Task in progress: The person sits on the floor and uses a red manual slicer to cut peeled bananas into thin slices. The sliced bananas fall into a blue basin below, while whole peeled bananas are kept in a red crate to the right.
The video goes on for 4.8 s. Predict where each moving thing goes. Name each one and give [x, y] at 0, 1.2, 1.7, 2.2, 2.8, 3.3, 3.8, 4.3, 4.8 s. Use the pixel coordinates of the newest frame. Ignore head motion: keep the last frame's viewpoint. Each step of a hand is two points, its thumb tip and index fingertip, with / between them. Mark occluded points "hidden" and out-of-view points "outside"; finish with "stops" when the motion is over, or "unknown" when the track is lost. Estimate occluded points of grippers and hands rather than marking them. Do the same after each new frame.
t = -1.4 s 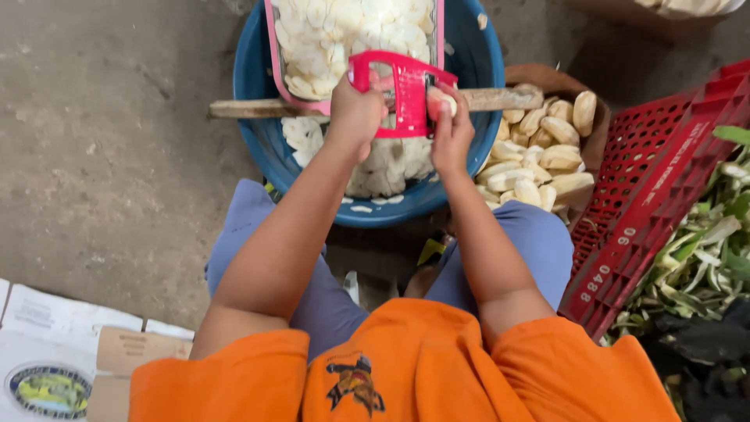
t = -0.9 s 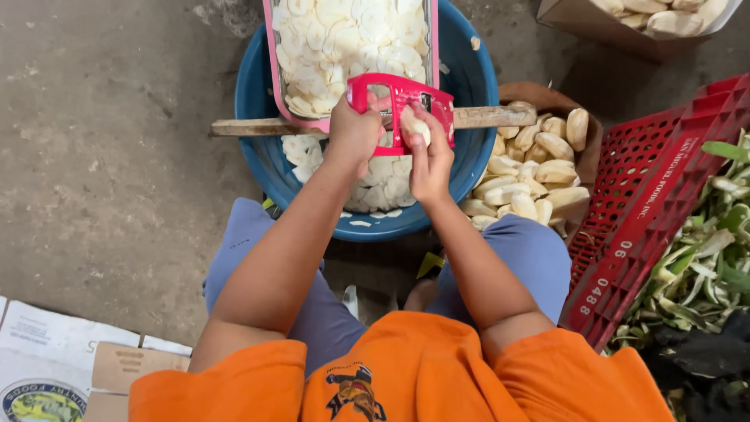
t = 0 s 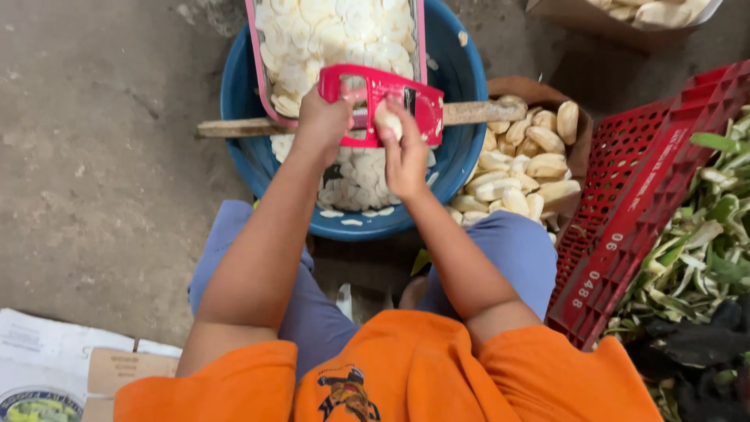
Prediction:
red manual slicer: [381, 107] [371, 112] [375, 120] [375, 115] [378, 116] [377, 115] [376, 112] [375, 115] [377, 122]
short peeled banana piece: [390, 122] [403, 115] [414, 115] [390, 120] [385, 122] [428, 110] [395, 114] [413, 112] [424, 116]
left hand: [346, 109]/[345, 98] [333, 121]/[332, 105] [336, 118]/[337, 108] [336, 111]/[340, 104] [341, 118]/[339, 106] [341, 119]/[339, 110] [339, 119]/[342, 106] [339, 119]/[339, 108] [347, 113]/[337, 110]
right hand: [395, 121]/[397, 102] [402, 119]/[405, 103] [415, 120]/[414, 119] [405, 119]/[403, 120] [399, 122]/[396, 120] [422, 115]/[428, 110] [401, 122]/[405, 106] [414, 115]/[419, 105] [421, 111]/[427, 101]

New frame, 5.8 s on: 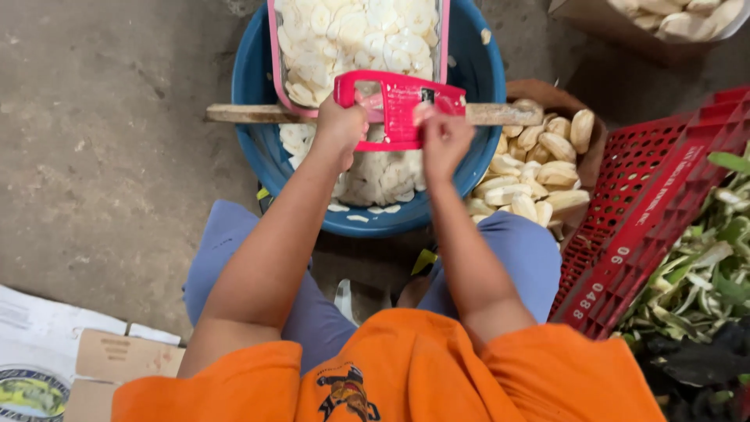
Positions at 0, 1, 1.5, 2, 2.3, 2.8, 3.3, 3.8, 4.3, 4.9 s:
left hand: [373, 97]/[359, 98] [364, 104]/[360, 97] [360, 110]/[359, 97] [350, 114]/[352, 103] [350, 114]/[351, 103] [351, 116]/[354, 102] [350, 118]/[353, 101] [351, 117]/[351, 101] [348, 115]/[349, 99] [353, 106]/[344, 102]
right hand: [434, 108]/[427, 118] [422, 108]/[418, 115] [438, 100]/[439, 106] [427, 70]/[443, 35] [435, 64]/[449, 36] [411, 76]/[432, 36] [433, 66]/[460, 33] [415, 66]/[449, 31] [463, 54]/[479, 22] [499, 47]/[477, 26]

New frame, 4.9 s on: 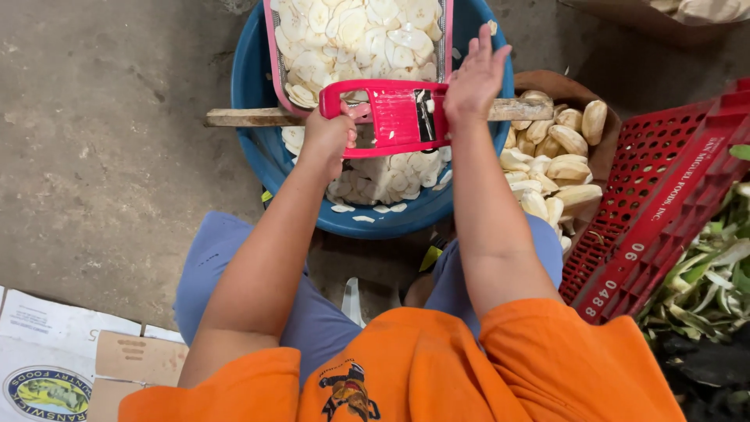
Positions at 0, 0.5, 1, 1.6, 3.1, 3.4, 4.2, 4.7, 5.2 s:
red manual slicer: [393, 117] [398, 115] [402, 117] [403, 118] [409, 107] [408, 110] [407, 121] stops
whole peeled banana: [570, 168] [570, 168] [570, 168] [570, 168] [568, 164] [592, 113] [476, 117] [445, 130] [433, 137]
left hand: [355, 116]/[346, 114] [353, 123]/[354, 111] [358, 122]/[357, 105] [361, 125]/[360, 104] [359, 114]/[352, 91] [364, 118]/[359, 98] [376, 117]/[374, 114] [370, 123]/[369, 118] [376, 120]/[372, 119]
right hand: [504, 49]/[481, 27] [435, 102]/[430, 83] [404, 147]/[405, 127] [415, 154]/[415, 142] [563, 168]/[566, 157] [601, 111]/[612, 101] [461, 121]/[473, 112] [442, 133]/[451, 126] [444, 131]/[453, 124]

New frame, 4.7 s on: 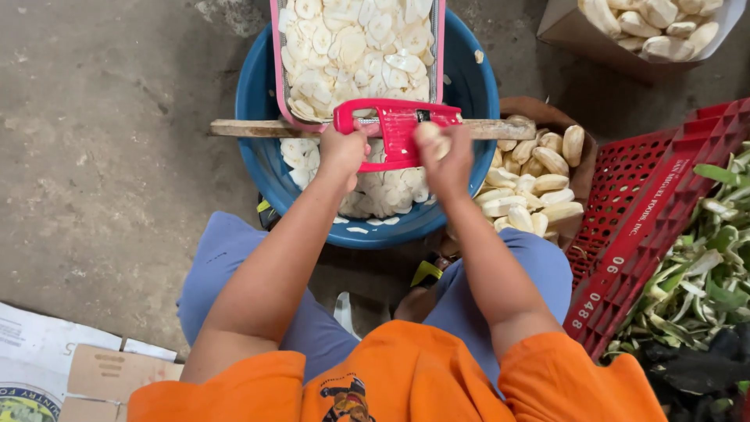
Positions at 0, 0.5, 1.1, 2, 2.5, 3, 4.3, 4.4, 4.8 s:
whole peeled banana: [432, 141] [422, 147] [440, 137] [451, 133] [439, 127] [433, 135] [449, 131] [420, 144] [439, 138]
right hand: [430, 144]/[439, 138] [431, 143]/[440, 136] [439, 143]/[448, 140] [443, 142]/[456, 124] [438, 133]/[454, 110] [431, 144]/[445, 126] [443, 134]/[455, 126] [425, 140]/[439, 131] [435, 139]/[447, 132]

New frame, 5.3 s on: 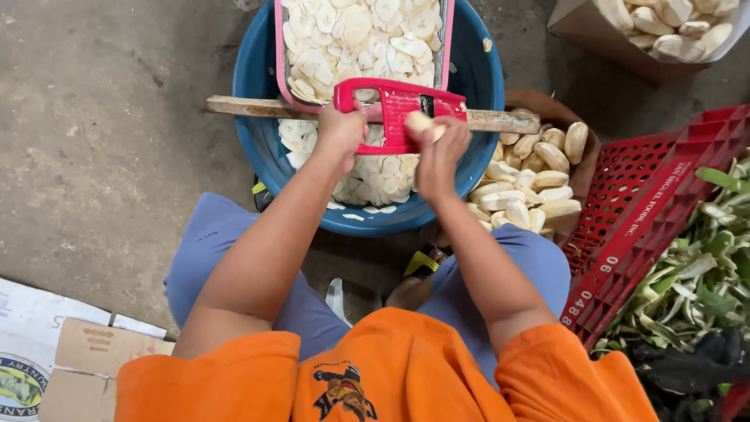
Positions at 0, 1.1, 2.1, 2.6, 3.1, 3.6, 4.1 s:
whole peeled banana: [424, 125] [455, 112] [431, 124] [454, 117] [450, 113] [448, 112] [427, 121]
right hand: [436, 127]/[445, 122] [450, 110]/[461, 111] [437, 122]/[448, 121] [446, 119]/[459, 119] [448, 120]/[458, 110] [443, 116]/[450, 105] [423, 125]/[432, 114]

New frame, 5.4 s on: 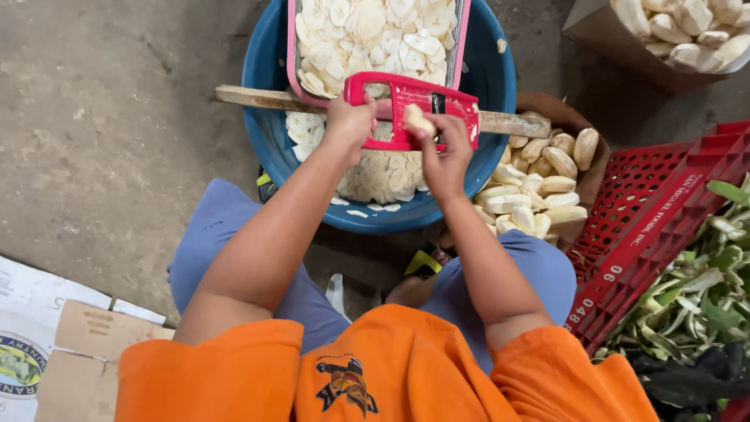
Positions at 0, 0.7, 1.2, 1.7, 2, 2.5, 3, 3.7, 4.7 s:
whole peeled banana: [418, 120] [428, 118] [451, 120] [448, 118] [440, 118] [455, 114] [453, 114] [453, 111] [425, 114]
right hand: [426, 125]/[433, 115] [433, 126]/[437, 115] [451, 121]/[459, 111] [443, 119]/[452, 120] [438, 123]/[445, 124] [457, 110]/[463, 116] [457, 114]/[461, 98] [449, 113]/[457, 102] [433, 116]/[439, 103]

